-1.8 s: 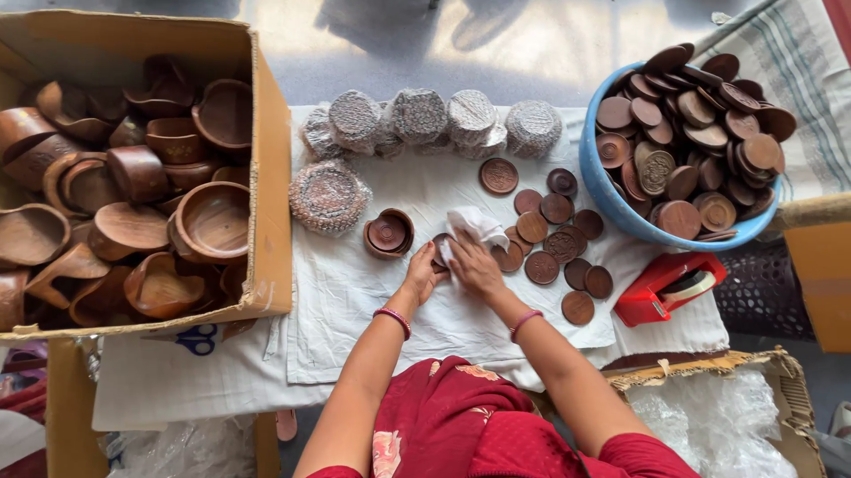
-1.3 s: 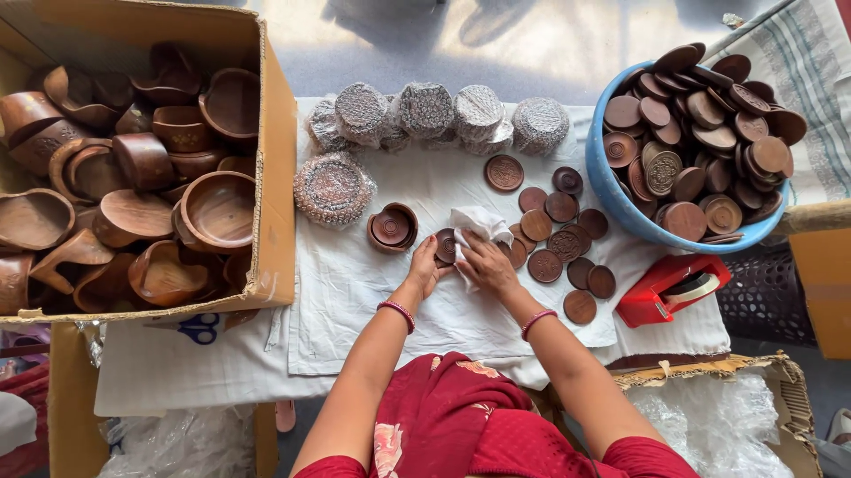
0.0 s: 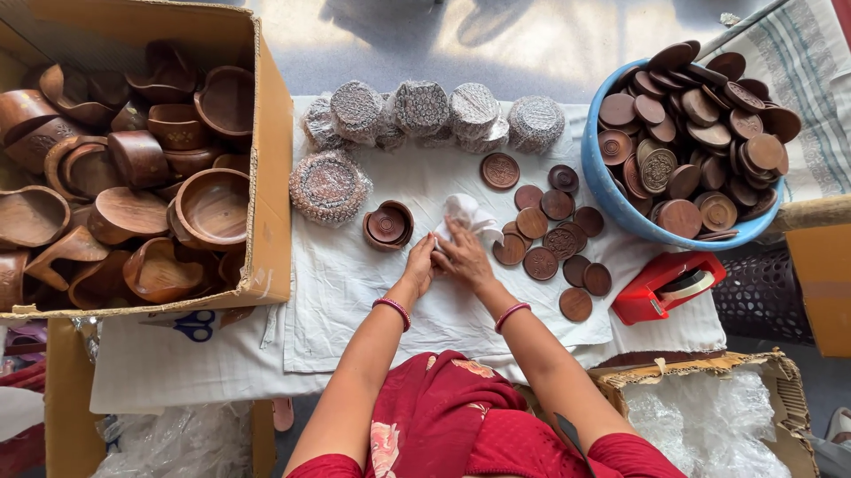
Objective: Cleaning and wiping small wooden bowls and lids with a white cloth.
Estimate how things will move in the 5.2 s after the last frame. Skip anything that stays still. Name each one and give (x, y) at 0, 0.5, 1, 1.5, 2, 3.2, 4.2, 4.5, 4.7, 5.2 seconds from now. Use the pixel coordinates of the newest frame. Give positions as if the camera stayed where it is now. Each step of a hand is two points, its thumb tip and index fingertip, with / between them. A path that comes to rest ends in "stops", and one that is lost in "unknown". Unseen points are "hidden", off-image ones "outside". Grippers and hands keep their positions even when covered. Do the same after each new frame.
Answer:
white wiping cloth: (468, 219) (475, 220) (476, 224) (476, 229) (477, 234) (453, 274) (455, 258) (457, 252) (451, 260) (465, 271)
right hand: (433, 255)/(435, 234) (444, 256)/(446, 232) (455, 260)/(454, 240) (460, 269)/(456, 251) (459, 280)/(455, 261) (451, 284)/(448, 258) (448, 272)/(445, 261) (454, 246)/(453, 226) (445, 269)/(442, 252) (470, 264)/(465, 251)

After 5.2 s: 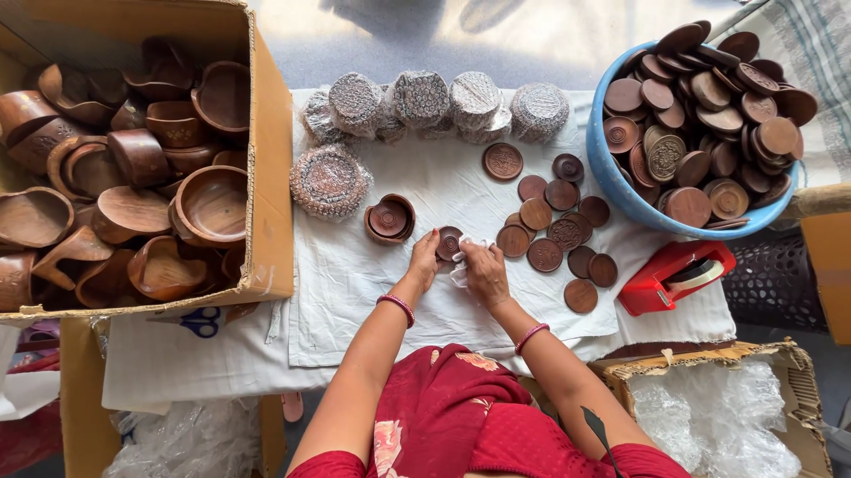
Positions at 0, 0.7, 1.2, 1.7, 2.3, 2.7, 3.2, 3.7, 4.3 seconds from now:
white wiping cloth: (463, 263) (454, 255) (462, 262) (469, 265) (469, 268) (475, 260) (449, 267) (538, 254) (540, 252)
round wooden lid with ring pattern: (448, 243) (446, 244) (448, 246) (450, 249) (451, 249) (449, 246) (448, 240) (394, 218) (392, 218)
left hand: (435, 229)/(449, 229) (437, 230)/(449, 231) (438, 230)/(451, 233) (438, 232)/(451, 233) (440, 232)/(452, 235) (437, 232)/(450, 233) (433, 223)/(444, 222) (388, 211)/(385, 200) (461, 257)/(459, 242)
right hand: (468, 256)/(462, 242) (463, 242)/(455, 226) (466, 250)/(461, 239) (467, 262)/(467, 254) (468, 262)/(465, 250) (450, 276)/(443, 261) (448, 242)/(447, 233) (528, 255)/(551, 235) (532, 250)/(542, 237)

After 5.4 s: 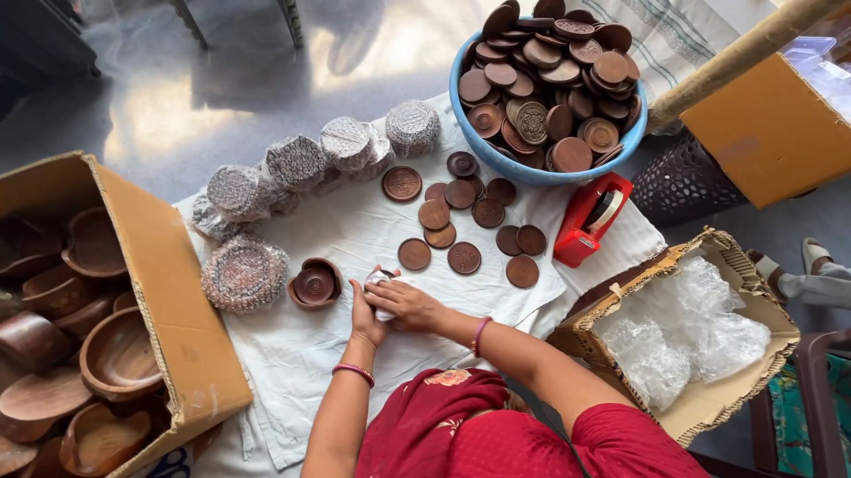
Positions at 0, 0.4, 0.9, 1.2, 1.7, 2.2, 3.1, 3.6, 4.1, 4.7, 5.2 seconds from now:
white wiping cloth: (379, 285) (383, 302) (385, 301) (395, 279) (407, 268) (397, 270) (418, 286) (419, 286) (419, 287) (401, 268) (403, 284)
round wooden lid with floral carving: (376, 280) (372, 294) (377, 292) (382, 293) (385, 289) (376, 296) (393, 295) (393, 293) (394, 294) (389, 299) hidden
left hand: (349, 279)/(380, 266) (360, 281)/(384, 269) (357, 284)/(382, 270) (361, 284)/(383, 270) (359, 282)/(378, 268) (358, 282)/(383, 273) (362, 286)/(383, 276) (361, 285)/(381, 276) (361, 285)/(381, 276) (363, 285)/(381, 280) (368, 289)/(379, 278)
right hand: (390, 317)/(370, 291) (380, 313)/(370, 279) (388, 315)/(375, 300) (391, 288)/(383, 283) (391, 283)/(386, 280) (374, 289)/(368, 283) (423, 310)/(413, 307) (426, 307)/(415, 306) (425, 308)/(416, 307) (392, 288)/(376, 280) (407, 313)/(383, 300)

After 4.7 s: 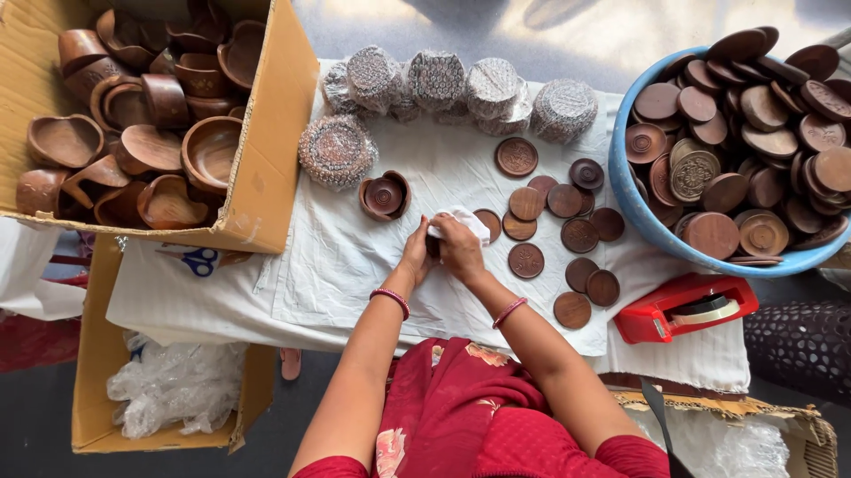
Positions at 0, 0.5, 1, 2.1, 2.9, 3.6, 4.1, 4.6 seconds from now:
white wiping cloth: (463, 224) (455, 240) (450, 239) (463, 239) (454, 230) (457, 222) stops
left hand: (423, 216)/(442, 223) (425, 223)/(442, 220) (419, 220)/(437, 216) (421, 224)/(438, 218) (418, 223)/(438, 223) (404, 209)/(438, 212) (408, 213)/(437, 214) (400, 215)/(428, 219)
right hand: (444, 236)/(435, 220) (442, 266)/(428, 240) (432, 269)/(420, 240) (450, 263)/(442, 245) (435, 263)/(420, 238) (429, 259)/(425, 231) (434, 245)/(437, 216) (417, 252)/(414, 220)

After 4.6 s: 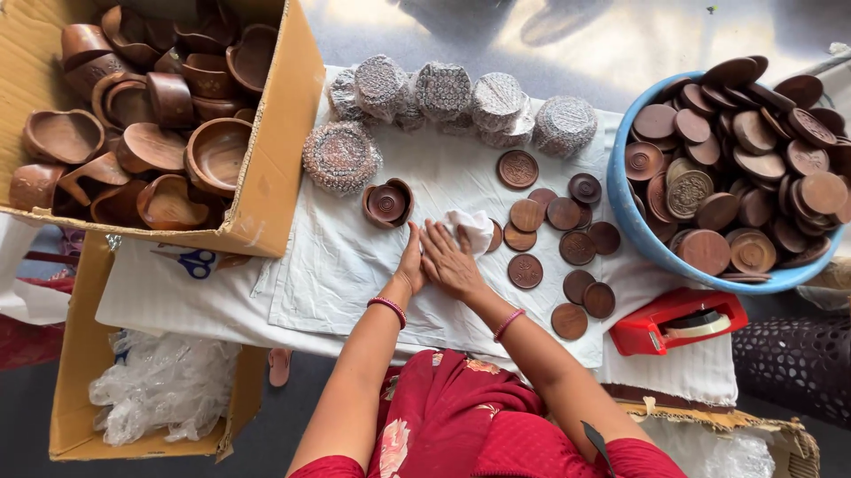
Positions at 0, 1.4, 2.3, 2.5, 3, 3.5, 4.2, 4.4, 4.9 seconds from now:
left hand: (407, 222)/(433, 226) (394, 226)/(442, 223) (391, 223)/(435, 231) (391, 224)/(431, 228) (391, 223)/(447, 238) (392, 220)/(441, 222) (392, 223)/(445, 222) (394, 220)/(438, 223) (394, 226)/(442, 247)
right hand: (424, 259)/(422, 228) (429, 220)/(440, 194) (419, 234)/(431, 201) (418, 232)/(433, 196) (411, 247)/(425, 209) (409, 256)/(417, 217) (428, 224)/(442, 190) (416, 251)/(425, 214) (418, 248)/(428, 210)

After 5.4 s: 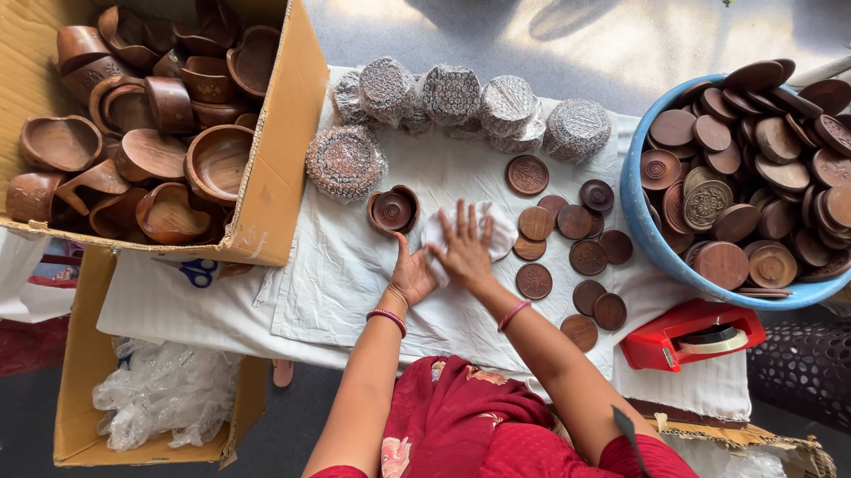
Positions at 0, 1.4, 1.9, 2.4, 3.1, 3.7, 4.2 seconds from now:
white wiping cloth: (479, 234) (479, 226) (478, 226) (478, 227) (463, 235) (501, 240) (571, 206)
round wooden lid with floral carving: hidden hidden (435, 256) (435, 250) (434, 241) (398, 203) (447, 225)
small wooden holder bowl: (392, 212) (392, 212) (392, 212) (392, 212) (392, 212) (395, 206) (446, 227)
left hand: (393, 233)/(435, 245) (388, 229)/(441, 226) (390, 229)/(445, 227) (389, 231)/(445, 229) (436, 226)/(436, 223) (414, 216)/(385, 181) (437, 250)/(432, 198)
right hand: (426, 244)/(443, 207) (427, 233)/(441, 199) (429, 226)/(443, 194) (429, 231)/(445, 197) (449, 229)/(452, 234) (501, 262)/(497, 241) (558, 228)/(573, 201)

